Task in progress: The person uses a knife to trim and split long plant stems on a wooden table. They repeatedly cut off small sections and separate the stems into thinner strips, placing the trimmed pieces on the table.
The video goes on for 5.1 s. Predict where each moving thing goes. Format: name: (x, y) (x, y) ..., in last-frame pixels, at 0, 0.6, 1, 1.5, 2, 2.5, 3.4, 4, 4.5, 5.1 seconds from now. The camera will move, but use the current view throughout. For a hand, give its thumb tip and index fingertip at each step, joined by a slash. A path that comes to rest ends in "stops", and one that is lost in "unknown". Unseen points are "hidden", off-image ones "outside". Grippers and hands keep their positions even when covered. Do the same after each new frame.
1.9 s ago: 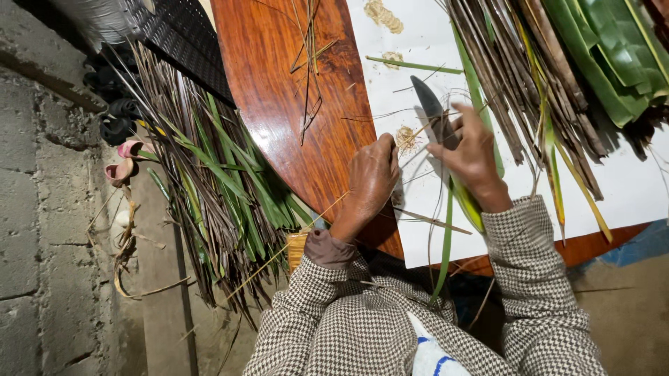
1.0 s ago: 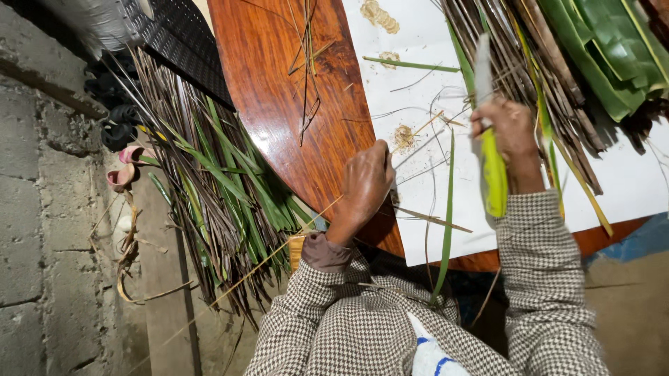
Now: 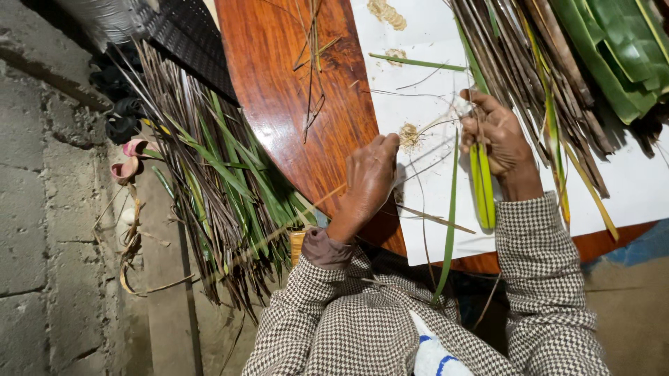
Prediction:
knife with yellow-green handle: (476, 144) (460, 165) (458, 161) (456, 162) (466, 152) (463, 153) (490, 142) (465, 154) (471, 151) (471, 151)
thin yellowish palm rib: (314, 206) (346, 117) (338, 68) (314, 10) hidden hidden hidden hidden hidden hidden
bunch of thin palm ribs: (315, 44) (315, 44) (315, 44) (315, 44) (313, 23) (310, 17) (334, 67) (310, 76) (313, 76) (312, 86)
left hand: (394, 159)/(395, 155) (380, 126)/(386, 128) (357, 113)/(359, 107) (309, 41)/(315, 23) (332, 62)/(325, 44) (314, 41)/(319, 43) (359, 129)/(356, 110) (323, 121)/(320, 94) (336, 112)/(328, 87) (447, 157)/(450, 133)
right hand: (462, 121)/(464, 95) (445, 146)/(434, 128) (441, 143)/(436, 125) (434, 147)/(429, 130) (451, 131)/(452, 107) (446, 136)/(448, 115) (479, 113)/(486, 95) (457, 140)/(471, 94) (554, 99)/(560, 90) (509, 111)/(508, 110)

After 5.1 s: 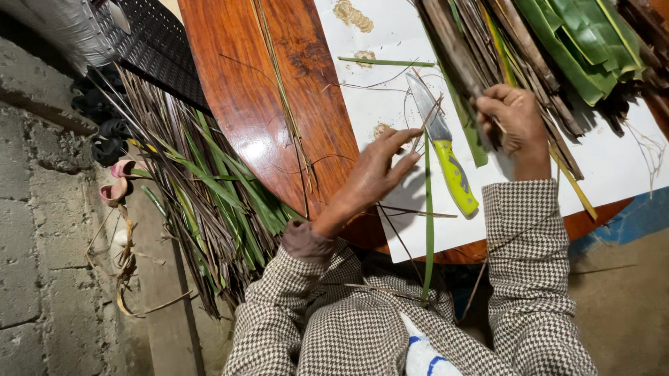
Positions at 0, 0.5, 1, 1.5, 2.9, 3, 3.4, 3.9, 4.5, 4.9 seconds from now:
knife with yellow-green handle: (442, 144) (442, 144) (443, 147) (449, 149) (457, 144) (450, 136) (455, 137) (445, 173) (449, 194) (453, 194)
long dried brown palm leaf: (455, 47) (384, 59) (362, 57) (439, 52) (415, 35) (419, 33) (427, 28) (452, 38) (469, 39) (470, 38)
left hand: (417, 152)/(420, 128) (407, 125)/(400, 117) (382, 120)/(374, 117) (418, 151)/(419, 136) (348, 123)/(352, 101) (353, 127)/(354, 116) (369, 118)/(366, 115) (369, 128)/(364, 124) (377, 128)/(372, 124) (375, 129)/(377, 127)
right hand: (479, 103)/(477, 102) (410, 157)/(405, 148) (427, 145)/(443, 124) (445, 137)/(444, 126) (442, 131)/(442, 92) (431, 142)/(431, 102) (428, 138)/(441, 113) (424, 148)/(426, 142) (428, 162)/(417, 118) (429, 161)/(416, 120)

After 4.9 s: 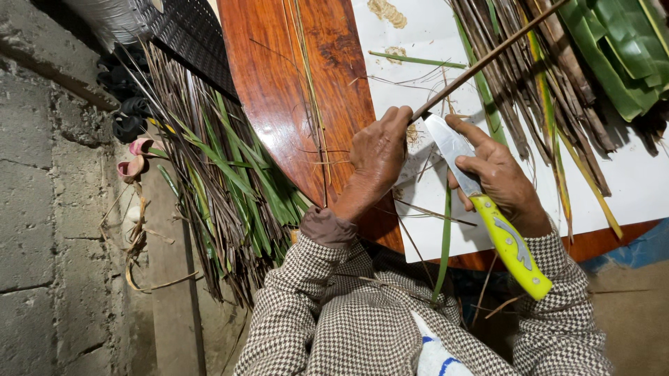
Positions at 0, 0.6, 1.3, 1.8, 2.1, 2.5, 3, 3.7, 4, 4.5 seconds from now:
knife with yellow-green handle: (479, 198) (471, 173) (482, 151) (451, 159) (484, 147) (449, 160) (470, 158) (495, 147) (461, 157) (479, 154)
long dried brown palm leaf: (512, 40) (524, 45) (532, 64) (521, 71) (496, 84) (461, 101) (433, 115) (425, 110) (419, 116) (398, 132)
left hand: (402, 126)/(405, 124) (418, 148)/(425, 146) (357, 153)/(358, 152) (399, 130)/(400, 126) (365, 139)/(365, 137) (380, 136)/(381, 127) (385, 144)/(383, 143) (353, 141)/(351, 139) (389, 137)/(387, 129) (390, 146)/(388, 142)
right hand: (456, 163)/(447, 119) (455, 136)/(451, 109) (467, 115)/(462, 104) (446, 119)/(449, 108) (474, 109)/(472, 99) (448, 124)/(450, 113) (455, 122)/(455, 112) (490, 108)/(489, 98) (463, 119)/(466, 107) (468, 118)/(468, 106)

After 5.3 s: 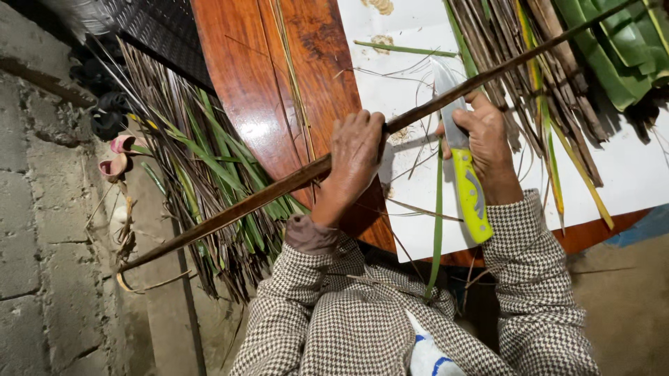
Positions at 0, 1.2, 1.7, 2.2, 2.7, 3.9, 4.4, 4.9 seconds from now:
knife with yellow-green handle: (460, 150) (478, 140) (452, 156) (491, 141) (475, 148) (534, 134) (454, 169) (484, 143)
long dried brown palm leaf: (371, 136) (349, 136) (351, 158) (363, 153) (367, 153) (342, 114) (368, 102) (400, 132)
left hand: (383, 138)/(378, 130) (351, 149)/(352, 138) (409, 129)/(406, 125) (355, 168)/(360, 157) (407, 143)/(403, 135) (348, 121)/(346, 118) (382, 100)/(379, 101) (412, 147)/(405, 128)
right hand: (454, 111)/(457, 98) (471, 102)/(474, 91) (443, 116)/(446, 104) (484, 105)/(482, 93) (474, 106)/(474, 93) (542, 88)/(524, 104) (442, 139)/(428, 99) (474, 100)/(457, 121)

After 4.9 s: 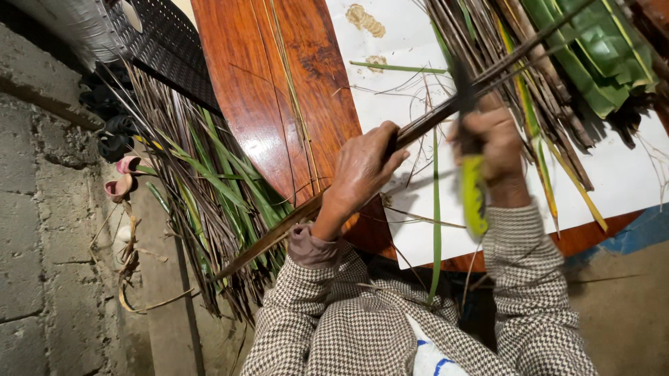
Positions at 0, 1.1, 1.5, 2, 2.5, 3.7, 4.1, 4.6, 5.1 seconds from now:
knife with yellow-green handle: (470, 151) (436, 178) (516, 130) (470, 153) (495, 138) (540, 174) (539, 174) (548, 161) (483, 173)
long dried brown palm leaf: (392, 144) (403, 134) (452, 118) (455, 103) (477, 98) (494, 63) (489, 65) (506, 71) (507, 83)
left hand: (404, 158)/(397, 140) (386, 147)/(389, 143) (371, 172)/(360, 167) (378, 156)/(368, 161) (353, 170)/(345, 174) (376, 143)/(370, 140) (380, 142)/(373, 141) (386, 150)/(380, 148) (398, 152)/(390, 147)
right hand: (459, 112)/(444, 132) (419, 148)/(412, 140) (528, 91)/(526, 65) (462, 118)/(460, 110) (492, 103)/(491, 83) (484, 159)/(480, 117) (485, 157)/(479, 117) (500, 140)/(503, 99) (443, 153)/(456, 140)

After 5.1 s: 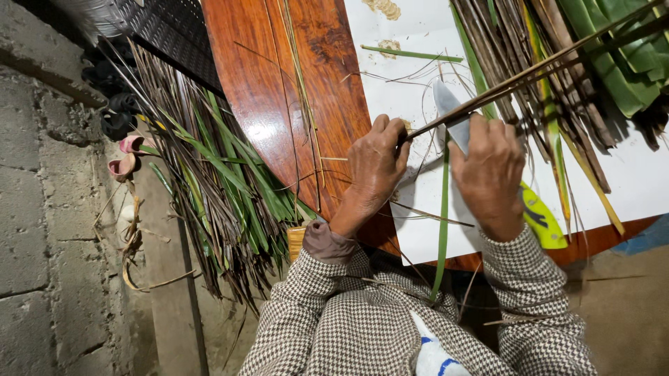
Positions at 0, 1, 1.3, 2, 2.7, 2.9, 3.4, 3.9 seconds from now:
knife with yellow-green handle: (498, 169) (492, 145) (480, 152) (477, 162) (531, 184) (588, 211) (548, 209) (512, 206)
long dried brown palm leaf: (533, 73) (498, 48) (496, 51) (509, 61) (564, 62) (631, 83) (641, 158) (599, 127)
thin brown palm rib strip: hidden (471, 43) (467, 45) (484, 50) (435, 55) (442, 57) (453, 59) (445, 58)
left hand: (409, 144)/(401, 138) (411, 156)/(404, 159) (416, 159)/(406, 167) (456, 108)/(457, 117) (434, 101)/(434, 105) (439, 100)/(436, 111) (445, 105)/(453, 114) (434, 108)/(441, 114)
right hand: (456, 146)/(471, 133) (448, 140)/(456, 108) (436, 160)/(443, 129) (433, 143)/(451, 160) (469, 163)/(495, 173) (536, 166)/(559, 179) (572, 192)/(564, 201) (457, 139)/(467, 154)

